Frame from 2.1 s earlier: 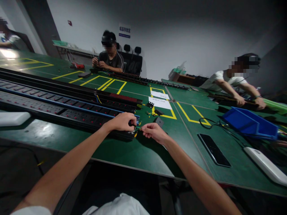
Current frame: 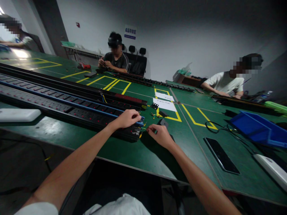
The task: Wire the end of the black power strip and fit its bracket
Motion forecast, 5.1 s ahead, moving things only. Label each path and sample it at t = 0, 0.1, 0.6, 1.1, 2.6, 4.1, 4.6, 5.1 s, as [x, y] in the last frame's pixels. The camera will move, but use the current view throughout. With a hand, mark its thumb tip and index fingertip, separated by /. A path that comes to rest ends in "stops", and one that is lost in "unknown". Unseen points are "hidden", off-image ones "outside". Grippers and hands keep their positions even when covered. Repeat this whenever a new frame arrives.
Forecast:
left hand: [141, 117]/[138, 121] [141, 117]/[138, 121] [140, 120]/[139, 122] [138, 121]/[140, 123] [138, 122]/[140, 124] [138, 122]/[140, 124] [139, 121]/[140, 124] [138, 124]/[140, 125]

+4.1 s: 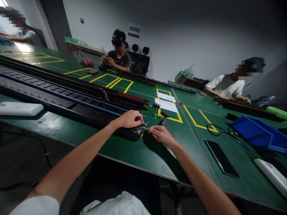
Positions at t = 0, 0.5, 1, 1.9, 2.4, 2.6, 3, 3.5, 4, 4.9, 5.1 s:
left hand: [140, 121]/[142, 123] [140, 121]/[142, 123] [139, 123]/[142, 124] [139, 126]/[142, 126] [141, 120]/[142, 124] [141, 120]/[142, 124] [138, 124]/[141, 125] [139, 124]/[142, 125] [140, 127]/[142, 125] stops
right hand: [148, 128]/[149, 133] [145, 127]/[145, 133] [147, 127]/[147, 133] [146, 130]/[146, 134] [148, 132]/[148, 135] [151, 129]/[148, 129] [153, 127]/[150, 126] [150, 126]/[153, 127] [151, 127]/[154, 127] [146, 130]/[147, 132] [144, 129]/[146, 132]

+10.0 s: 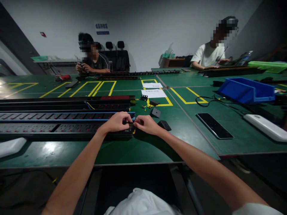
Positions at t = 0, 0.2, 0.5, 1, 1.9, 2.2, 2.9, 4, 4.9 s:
left hand: [128, 125]/[130, 124] [128, 125]/[131, 124] [129, 119]/[132, 123] [128, 117]/[131, 122] [129, 124]/[132, 123] [128, 124]/[132, 122] [127, 124]/[132, 122] [128, 121]/[132, 123] [128, 121]/[132, 123]
right hand: [135, 124]/[137, 126] [137, 123]/[142, 126] [138, 124]/[142, 127] [139, 125]/[142, 127] [141, 127]/[140, 126] [143, 125]/[143, 126] [141, 126]/[142, 127] [133, 128]/[136, 126] [136, 123]/[134, 123]

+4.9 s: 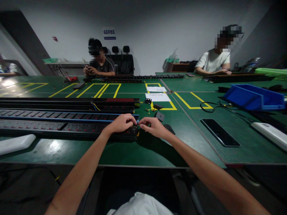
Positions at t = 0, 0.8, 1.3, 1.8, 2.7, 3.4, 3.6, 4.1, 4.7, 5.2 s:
right hand: [140, 126]/[139, 125] [141, 123]/[144, 125] [142, 123]/[145, 125] [142, 122]/[144, 125] [142, 122]/[143, 125] [142, 123]/[143, 125] [144, 121]/[148, 127] [144, 127]/[146, 131] [143, 127]/[145, 132] [145, 131]/[147, 136]

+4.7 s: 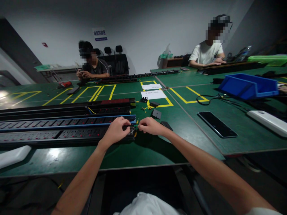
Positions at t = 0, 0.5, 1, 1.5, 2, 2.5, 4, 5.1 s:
left hand: [129, 128]/[131, 127] [130, 127]/[131, 127] [130, 128]/[130, 127] [129, 127]/[131, 127] [129, 127]/[130, 127] [129, 128]/[130, 127] [129, 128]/[130, 127] [125, 137]/[120, 127]

